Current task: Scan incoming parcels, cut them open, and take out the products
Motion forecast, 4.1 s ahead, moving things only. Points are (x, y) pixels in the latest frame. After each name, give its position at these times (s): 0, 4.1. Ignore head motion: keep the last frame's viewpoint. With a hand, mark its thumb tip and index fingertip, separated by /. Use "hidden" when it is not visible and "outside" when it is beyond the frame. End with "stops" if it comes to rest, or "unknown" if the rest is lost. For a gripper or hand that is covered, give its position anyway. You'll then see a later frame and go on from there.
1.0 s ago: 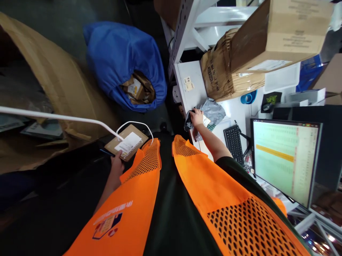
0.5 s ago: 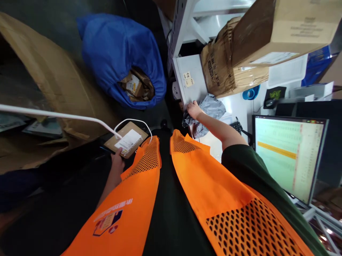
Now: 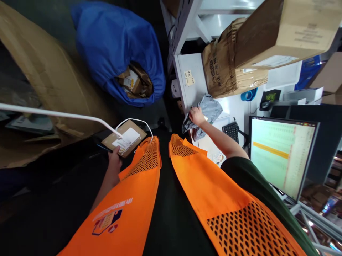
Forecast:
small cardboard box with white label: (125, 139) (133, 125)
left hand: (119, 145)/(117, 145) (126, 130)/(122, 128)
right hand: (188, 114)/(188, 114) (198, 126)/(197, 120)

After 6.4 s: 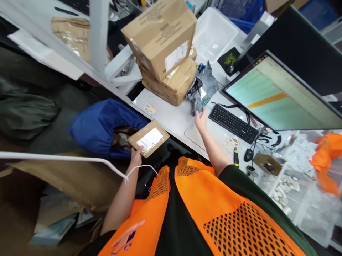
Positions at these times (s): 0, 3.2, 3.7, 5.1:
small cardboard box with white label: (149, 139) (204, 138) (204, 138) (210, 140)
gray plastic mailer bag: (203, 88) (201, 99) stops
gray handheld barcode scanner: (251, 171) (251, 171) (251, 171) (219, 172)
left hand: (143, 145)/(139, 143) (165, 157)/(165, 154) (189, 134)/(188, 129) (208, 146)/(211, 136)
right hand: (197, 113)/(202, 108) (208, 184)/(207, 183) (216, 180)/(215, 176) (212, 174)/(215, 169)

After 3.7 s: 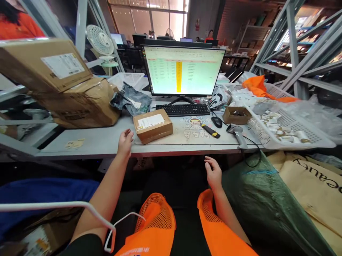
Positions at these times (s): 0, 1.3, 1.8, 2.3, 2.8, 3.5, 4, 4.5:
small cardboard box with white label: (153, 126) (161, 122) (156, 123) (155, 121) (126, 139) (142, 131) (155, 126) (152, 126)
gray handheld barcode scanner: (237, 134) (191, 140) (208, 135) (222, 131) (234, 128) (236, 133) stops
black and yellow utility knife: (211, 131) (211, 131) (211, 131) (211, 131) (211, 131) (209, 131) (207, 130) (176, 139)
left hand: (132, 131)/(130, 129) (155, 121)/(151, 111) (148, 126)/(146, 115) (147, 122)/(145, 112) (119, 145)/(109, 130) (122, 127)/(120, 126) (150, 124)/(149, 120) (158, 132)/(157, 125)
right hand: (207, 161)/(204, 160) (185, 148)/(185, 142) unknown

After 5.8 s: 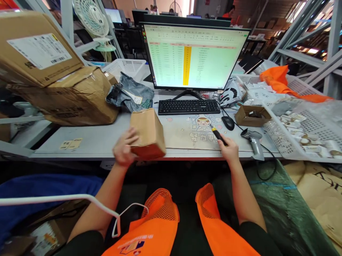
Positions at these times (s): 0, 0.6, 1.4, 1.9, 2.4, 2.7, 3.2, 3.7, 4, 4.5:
small cardboard box with white label: (148, 133) (154, 135) (153, 131) (154, 133) (150, 131) (164, 129) (168, 132) (154, 126) (149, 125) (149, 125)
black and yellow utility knife: (218, 135) (197, 152) (180, 148) (202, 140) (203, 146) (178, 146) (185, 138) (185, 143) (177, 149) (178, 151)
left hand: (129, 143)/(138, 136) (125, 121)/(132, 121) (161, 146)/(157, 144) (165, 147)/(157, 142) (131, 138)/(129, 131) (163, 149)/(147, 133) (165, 153)/(155, 137) (151, 134)/(151, 128) (158, 143)/(159, 143) (153, 148)/(153, 150)
right hand: (219, 138)/(220, 133) (201, 157)/(198, 147) (184, 155)/(181, 147) (203, 145)/(202, 137) (206, 152)/(204, 143) (186, 151)/(182, 141) (191, 144)/(187, 135) (192, 144)/(188, 150) (187, 149)/(184, 157) (187, 151)/(181, 156)

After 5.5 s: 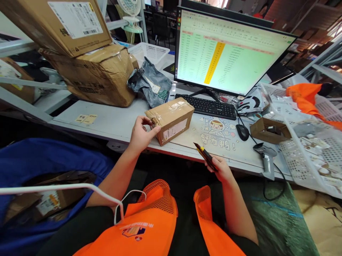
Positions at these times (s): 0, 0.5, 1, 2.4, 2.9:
small cardboard box with white label: (170, 120) (172, 121) (184, 132) (187, 131) (180, 131)
black and yellow utility knife: (206, 156) (197, 144) (192, 148) (226, 140) (228, 146)
left hand: (158, 126)/(152, 123) (167, 132)/(158, 114) (174, 152)/(171, 138) (179, 127)/(177, 119) (181, 116)/(188, 108)
right hand: (212, 157)/(205, 162) (201, 148)/(195, 143) (199, 154)/(195, 144) (225, 144)/(228, 140) (196, 125)/(201, 112)

